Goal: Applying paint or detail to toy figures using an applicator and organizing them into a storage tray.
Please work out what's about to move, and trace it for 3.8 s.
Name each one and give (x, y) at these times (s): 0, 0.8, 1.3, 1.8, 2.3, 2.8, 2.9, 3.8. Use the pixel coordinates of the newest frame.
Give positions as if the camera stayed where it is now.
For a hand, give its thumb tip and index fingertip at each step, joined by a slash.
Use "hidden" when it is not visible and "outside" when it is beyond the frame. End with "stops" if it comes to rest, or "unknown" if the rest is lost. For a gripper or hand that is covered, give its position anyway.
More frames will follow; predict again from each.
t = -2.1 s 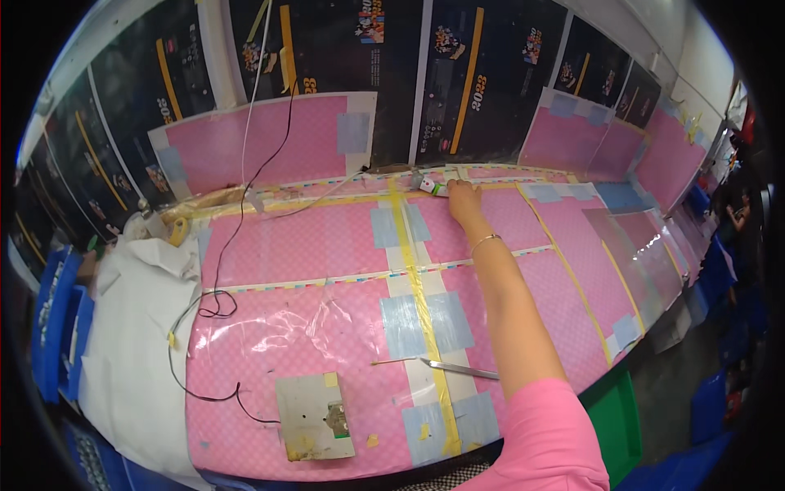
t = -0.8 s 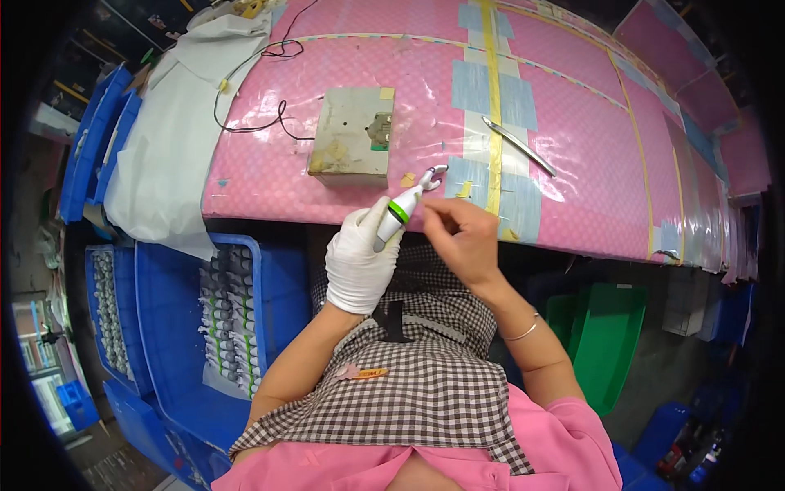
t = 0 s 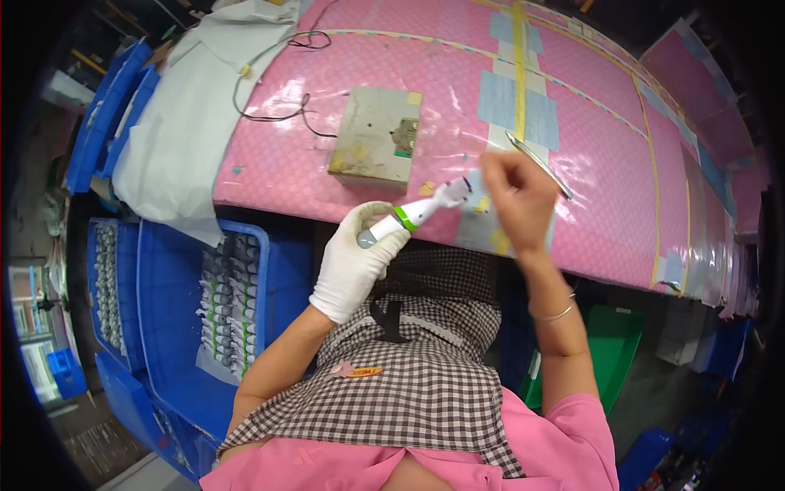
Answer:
white snowman toy figure with grey hat and green scarf: (407, 217) (348, 193) (360, 167) (428, 226) stops
thin wooden applicator stick: (476, 156) (481, 126) (481, 126) (469, 203) (456, 220) (457, 224) (453, 230) (458, 238)
white work glove: (353, 261) (263, 210) (348, 237) (390, 267) (392, 270) (391, 271) (392, 271) (385, 272)
left hand: (401, 234)/(389, 215) (297, 158)/(321, 170) (377, 173)/(395, 167) (442, 249)/(425, 210) (440, 255)/(420, 211) (438, 256)/(419, 214) (441, 255)/(422, 209) (433, 256)/(422, 218)
right hand: (484, 167)/(485, 164) (463, 193)/(413, 171) (446, 221)/(434, 197) (477, 203)/(473, 196) (458, 243)/(457, 233) (463, 240)/(461, 235) (464, 240)/(462, 235) (476, 240)/(474, 234)

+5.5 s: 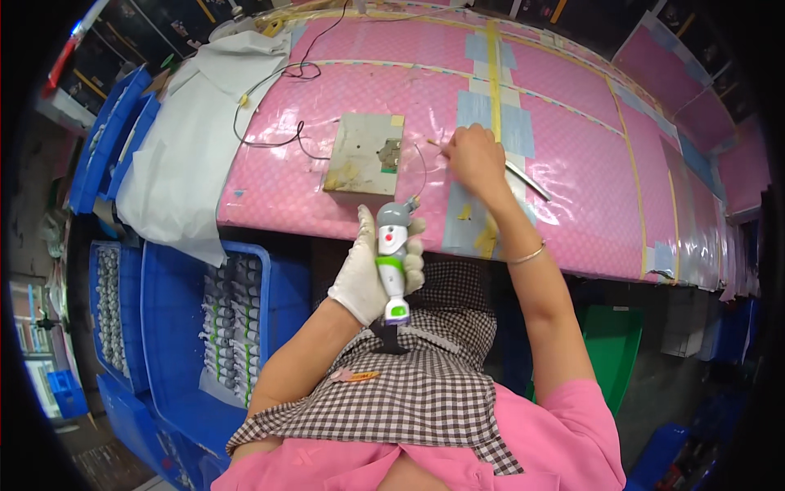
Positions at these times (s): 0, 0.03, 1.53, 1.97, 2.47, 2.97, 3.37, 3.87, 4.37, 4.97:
white snowman toy figure with grey hat and green scarf: (391, 258) (393, 257) (398, 264) (400, 260) (405, 256) (407, 254) (402, 264) (388, 267) (358, 206) (361, 210)
thin wooden applicator stick: (440, 146) (443, 145) (410, 244) (410, 245) (414, 242) (416, 241) (463, 169) (464, 157) stops
white work glove: (363, 273) (363, 273) (375, 288) (378, 284) (382, 288) (383, 287) (377, 288) (367, 292) (327, 236) (325, 234)
left hand: (358, 207)/(420, 228) (358, 207)/(421, 228) (377, 232)/(409, 258) (380, 230)/(409, 255) (393, 240)/(409, 254) (397, 239)/(407, 258) (394, 237)/(413, 256) (412, 254)/(411, 260) (365, 187)/(377, 191) (370, 193)/(377, 191)
right hand: (461, 140)/(471, 133) (462, 141)/(471, 135) (415, 249)/(415, 246) (414, 248)/(416, 247) (419, 249)/(419, 246) (421, 250)/(423, 248) (471, 174)/(472, 177) (436, 163)/(424, 161) (422, 155)/(414, 164) (412, 161)/(413, 158)

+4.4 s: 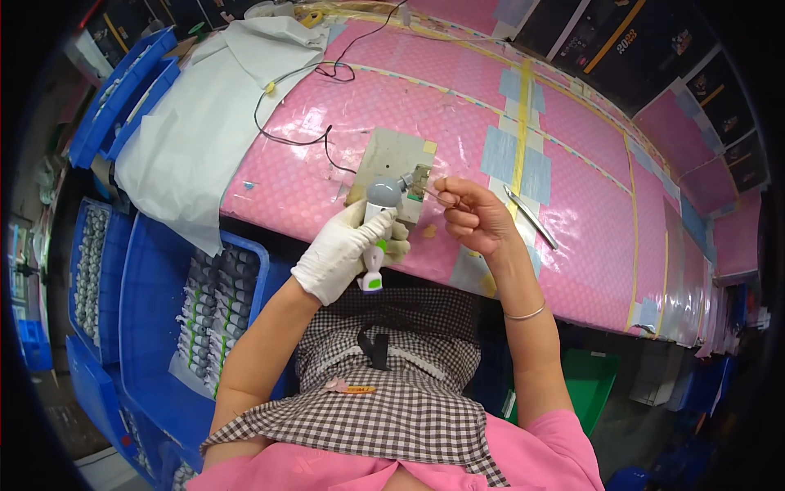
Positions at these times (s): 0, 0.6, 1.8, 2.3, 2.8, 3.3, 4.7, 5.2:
white snowman toy figure with grey hat and green scarf: (378, 227) (379, 231) (172, 374) (191, 372) (186, 366) hidden hidden hidden
white work glove: (341, 252) (340, 249) (183, 385) (206, 388) (204, 379) (279, 319) (576, 286) (539, 247)
left hand: (391, 210)/(399, 214) (394, 217)/(399, 214) (184, 372)/(180, 363) (204, 382)/(201, 370) (197, 365)/(184, 361) (273, 296)/(305, 270) (464, 171)/(460, 169) (451, 264)/(452, 249)
right hand: (448, 186)/(438, 193) (436, 190)/(437, 186) (380, 176)/(377, 156) (357, 178)/(368, 172) (388, 176)/(388, 158) (311, 277)/(307, 260) (589, 287)/(592, 261) (553, 242)/(546, 232)

